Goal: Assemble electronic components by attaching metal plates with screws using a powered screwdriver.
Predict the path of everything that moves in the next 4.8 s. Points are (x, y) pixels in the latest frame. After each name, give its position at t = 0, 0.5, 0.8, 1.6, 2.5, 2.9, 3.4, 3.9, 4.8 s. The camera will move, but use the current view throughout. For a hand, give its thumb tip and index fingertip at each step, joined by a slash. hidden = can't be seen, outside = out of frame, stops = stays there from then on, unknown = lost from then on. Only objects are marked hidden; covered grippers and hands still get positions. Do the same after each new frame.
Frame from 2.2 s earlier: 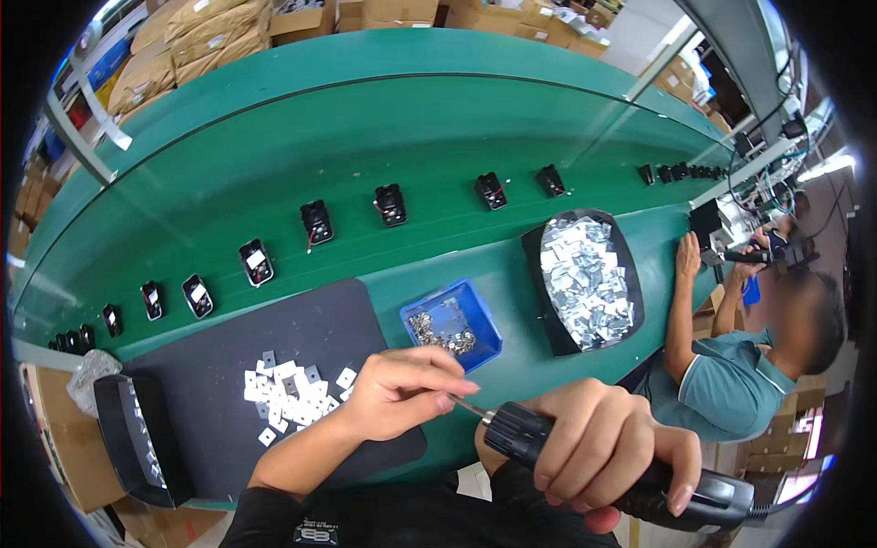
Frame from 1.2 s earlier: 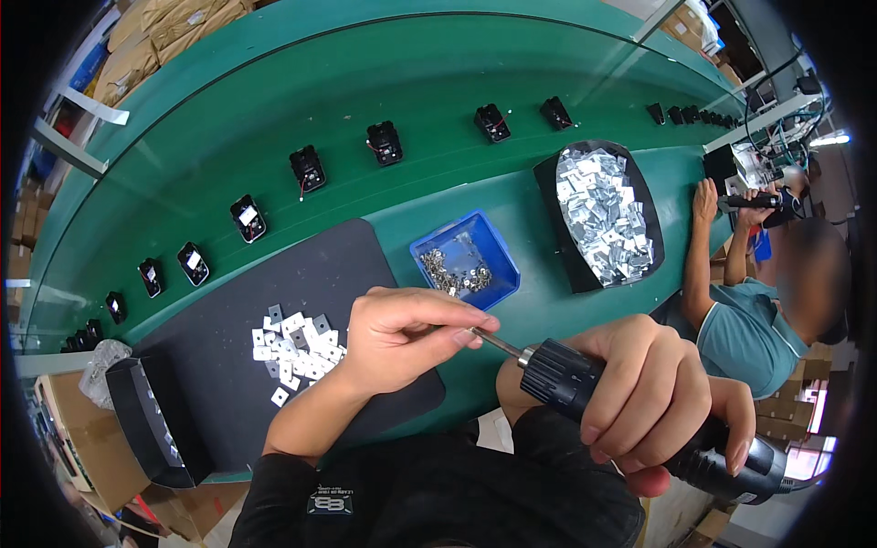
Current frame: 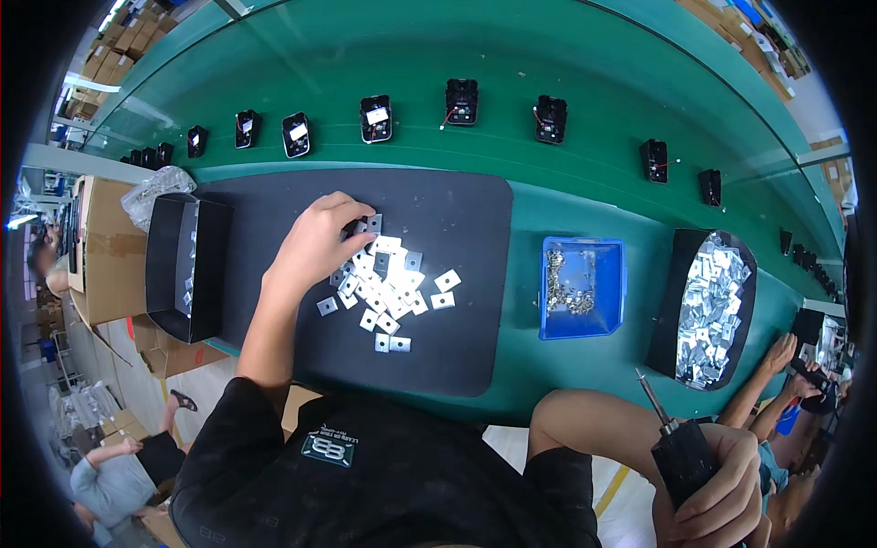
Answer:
black electric screwdriver: (696, 482) (699, 484) (699, 490) (707, 489) (709, 476) (704, 448) (703, 438) (699, 452) (724, 484)
black plastic housing with red wire: (462, 103) (462, 103) (462, 103) (451, 105) (578, 252) (581, 291) (580, 300) (574, 315) (436, 128)
small square metal plate: (371, 223) (388, 192) (459, 104) (454, 101) (581, 240) (580, 284) (578, 290) (573, 307) (433, 123)
tiny silver screw: (637, 371) (638, 367) (640, 371) (652, 375) (613, 330) (594, 293) (589, 287) hidden hidden
left hand: (363, 230)/(366, 216) (389, 195)/(382, 190) (446, 113)/(439, 104) (439, 95)/(435, 78) (549, 299)/(595, 202) (541, 352)/(601, 246) (543, 359)/(601, 255) (545, 382)/(603, 277) (459, 156)/(460, 92)

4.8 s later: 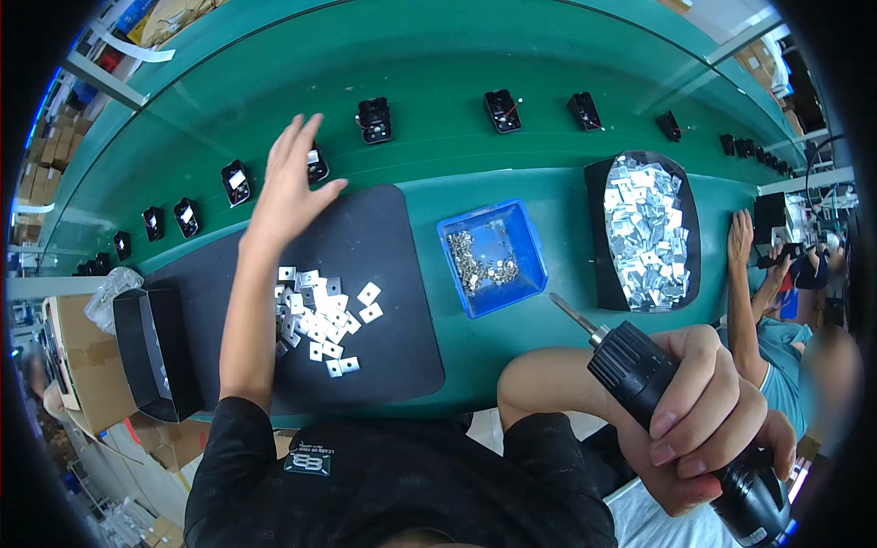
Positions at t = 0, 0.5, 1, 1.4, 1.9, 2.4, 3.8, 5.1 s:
black electric screwdriver: (685, 427) (686, 432) (686, 415) (668, 413) (639, 421) (644, 409) (645, 383) (623, 387)
black plastic housing with red wire: (374, 121) (374, 121) (374, 121) (374, 121) (374, 121) (374, 121) (374, 121) (335, 129)
small square metal plate: hidden hidden hidden hidden hidden hidden (300, 267) (343, 125)
tiny silver screw: hidden hidden hidden (485, 270) (486, 292) (490, 299) (499, 283) (479, 284)
left hand: (337, 180)/(317, 122) (495, 256)/(497, 252) (491, 268)/(494, 260) (472, 275)/(483, 258) (475, 293)/(490, 285) (477, 301)/(491, 267) (301, 279)/(298, 264) (352, 149)/(341, 102)
right hand: (687, 515)/(779, 470) (678, 519)/(768, 485) (683, 504)/(774, 461) (662, 505)/(775, 456) (623, 512)/(754, 462) (644, 499)/(758, 450) (688, 480)/(792, 434) (660, 487)/(767, 445)

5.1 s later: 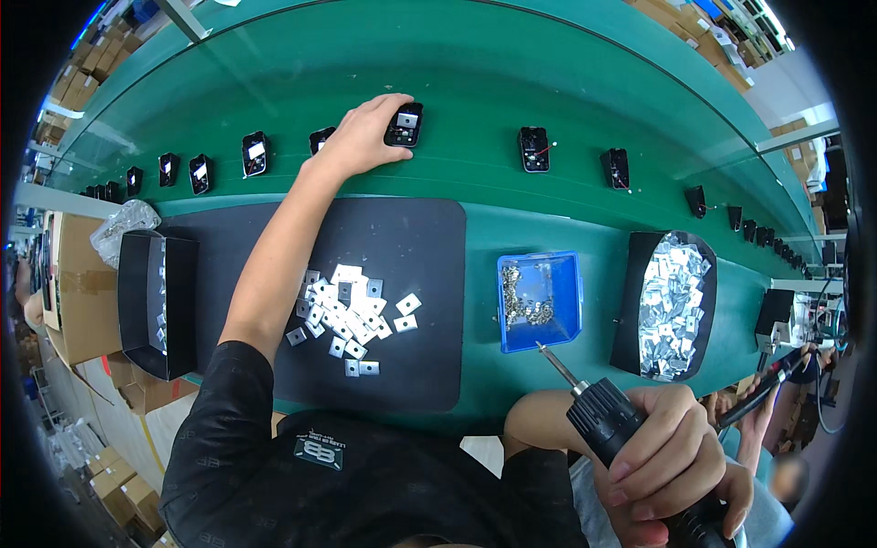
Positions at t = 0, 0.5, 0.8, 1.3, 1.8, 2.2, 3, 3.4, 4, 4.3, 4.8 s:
black electric screwdriver: (647, 469) (635, 457) (625, 454) (619, 448) (618, 460) (619, 470) (645, 488) (685, 485) (678, 480) (679, 475) (676, 470)
black plastic housing with red wire: (404, 125) (484, 294) (481, 321) (485, 333) (489, 348) (482, 363) (433, 169) (438, 177) stops
small square metal plate: (407, 121) (486, 286) (482, 312) (490, 323) (493, 338) (486, 352) (429, 161) stops
tiny silver screw: (540, 345) (504, 325) (484, 318) hidden hidden hidden hidden hidden hidden hidden hidden
left hand: (407, 147)/(409, 95) (465, 341)/(509, 234) (466, 370)/(514, 270) (469, 376)/(523, 286) (471, 386)/(532, 300) (466, 402)/(537, 319) (431, 190)/(426, 132) (500, 227)/(515, 193) (534, 309)/(536, 305) (552, 309)/(557, 304) (553, 324)/(559, 317)
right hand: outside/(744, 533) (633, 528)/(748, 489) (612, 524)/(728, 492) (590, 506)/(708, 491) (559, 521)/(702, 525) (573, 540)/(669, 543) outside/(714, 544) (663, 547)/(732, 539) outside (677, 545)/outside (674, 539)/outside

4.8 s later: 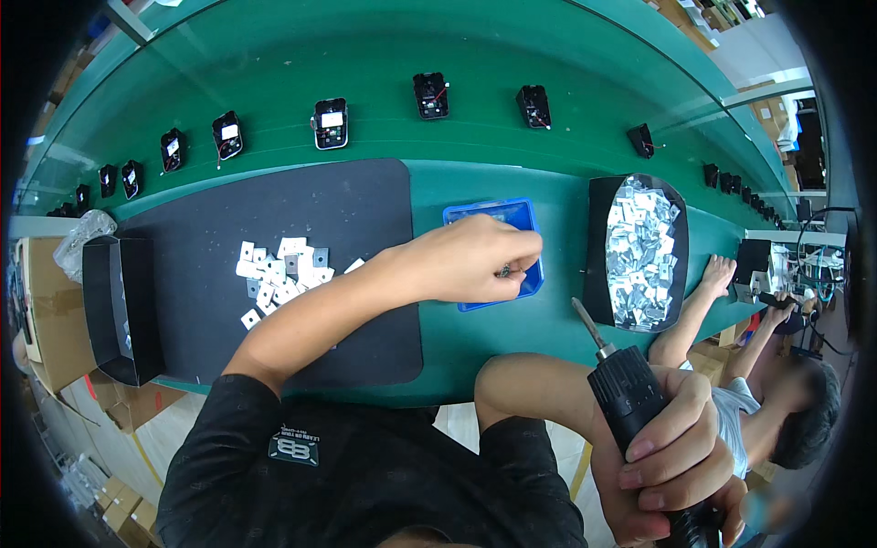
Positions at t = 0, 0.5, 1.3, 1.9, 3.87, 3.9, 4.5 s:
black electric screwdriver: (658, 449) (640, 456) (634, 453) (642, 437) (662, 429) (662, 430) (640, 393)
black plastic housing with red wire: (430, 95) (430, 95) (430, 95) (430, 95) (411, 115) (416, 121) (471, 265)
small square metal plate: hidden hidden hidden hidden (409, 111) (414, 118) (467, 247)
tiny silver screw: hidden (504, 308) (505, 312) (515, 311) (539, 300) (538, 301) (473, 257)
left hand: (506, 281)/(512, 272) (488, 321)/(504, 302) (496, 329)/(502, 309) (463, 305)/(475, 258) (407, 143)/(412, 82) (414, 151)/(418, 86) (436, 299)/(491, 210)
right hand: (659, 538)/outside (625, 547)/(734, 516) (624, 545)/(727, 523) (653, 536)/(736, 532) (682, 513)/(768, 489) (681, 511)/(768, 485) (638, 470)/(758, 424)

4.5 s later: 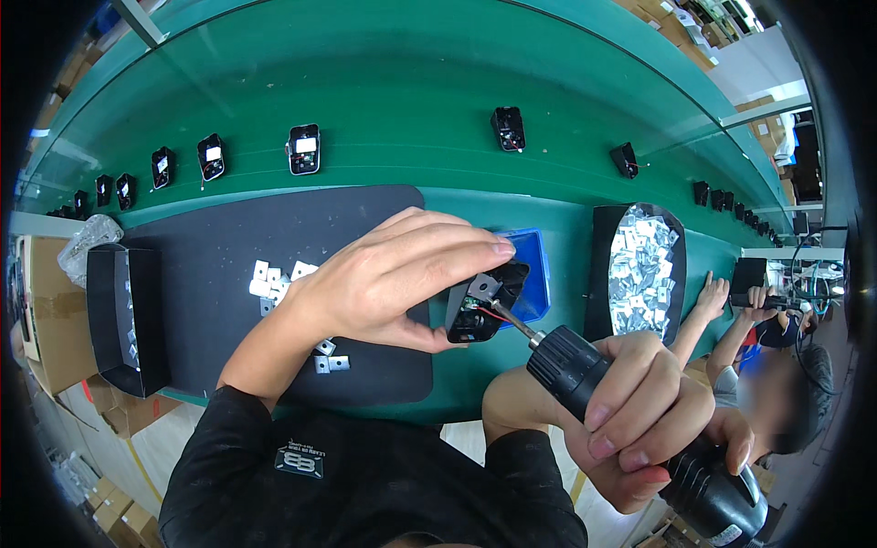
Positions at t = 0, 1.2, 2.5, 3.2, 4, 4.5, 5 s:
black electric screwdriver: (641, 427) (652, 426) (662, 457) (660, 435) (650, 428) (665, 418) (662, 426)
black plastic housing with red wire: (484, 301) (439, 192) (365, 152) stops
small square metal plate: (484, 288) hidden (365, 148) stops
small square metal plate: hidden hidden hidden hidden hidden (292, 281) (356, 218)
tiny silver screw: hidden hidden hidden (531, 296) (522, 302) (560, 312) (555, 315)
left hand: (446, 329)/(506, 249) (422, 218)/(451, 147) (523, 299)/(531, 289) (532, 308)/(540, 288) (521, 331)/(548, 272) (306, 280)/(293, 267) (351, 227)/(342, 218)
right hand: (638, 495)/(746, 454) (639, 480)/(768, 423) (650, 506)/(731, 508) (665, 489)/(763, 460) (665, 471)/(753, 455) (683, 496)/(750, 463) (683, 498)/(745, 498)

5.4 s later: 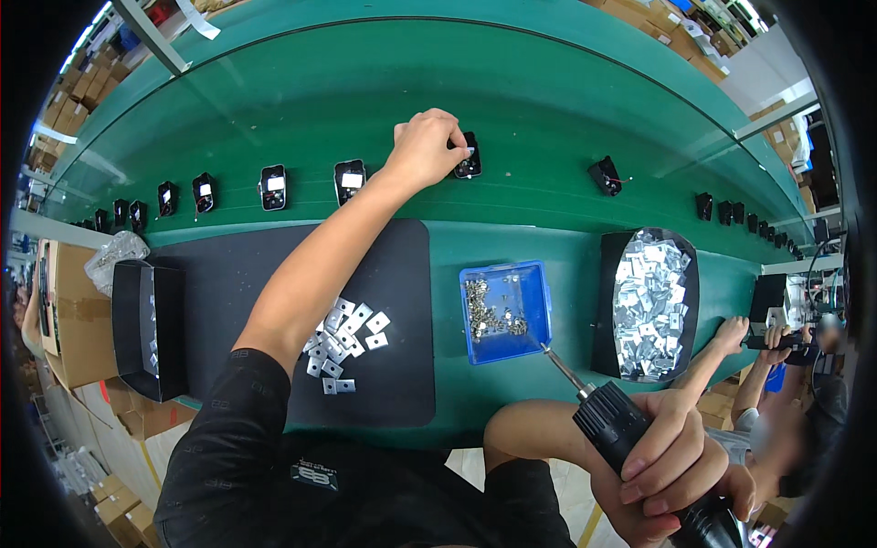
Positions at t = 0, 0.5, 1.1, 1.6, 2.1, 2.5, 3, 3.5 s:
black electric screwdriver: (654, 469) (657, 462) (647, 476) (613, 472) (609, 471) (595, 470) (645, 488) (650, 485)
black plastic housing with red wire: (466, 156) (459, 152) (475, 199) (469, 337) (476, 347) (475, 353) (428, 187) (417, 190)
small square metal plate: (466, 152) (460, 146) (473, 194) (473, 324) (477, 335) (478, 341) (425, 182) (418, 186)
tiny silver screw: (543, 345) (549, 343) (529, 345) (479, 339) (477, 337) hidden hidden hidden
left hand: (466, 152)/(459, 150) (454, 147)/(450, 128) (475, 240)/(481, 161) (468, 377)/(493, 283) (470, 388)/(498, 303) (473, 389)/(500, 309) (428, 211)/(420, 159) (506, 328)/(516, 306)
right hand: outside/(742, 538) (675, 538)/(767, 504) (634, 540)/(739, 512) (611, 547)/(711, 518) (597, 543)/(694, 519) (558, 538)/(670, 533) outside/(716, 540) (624, 547)/(721, 531)

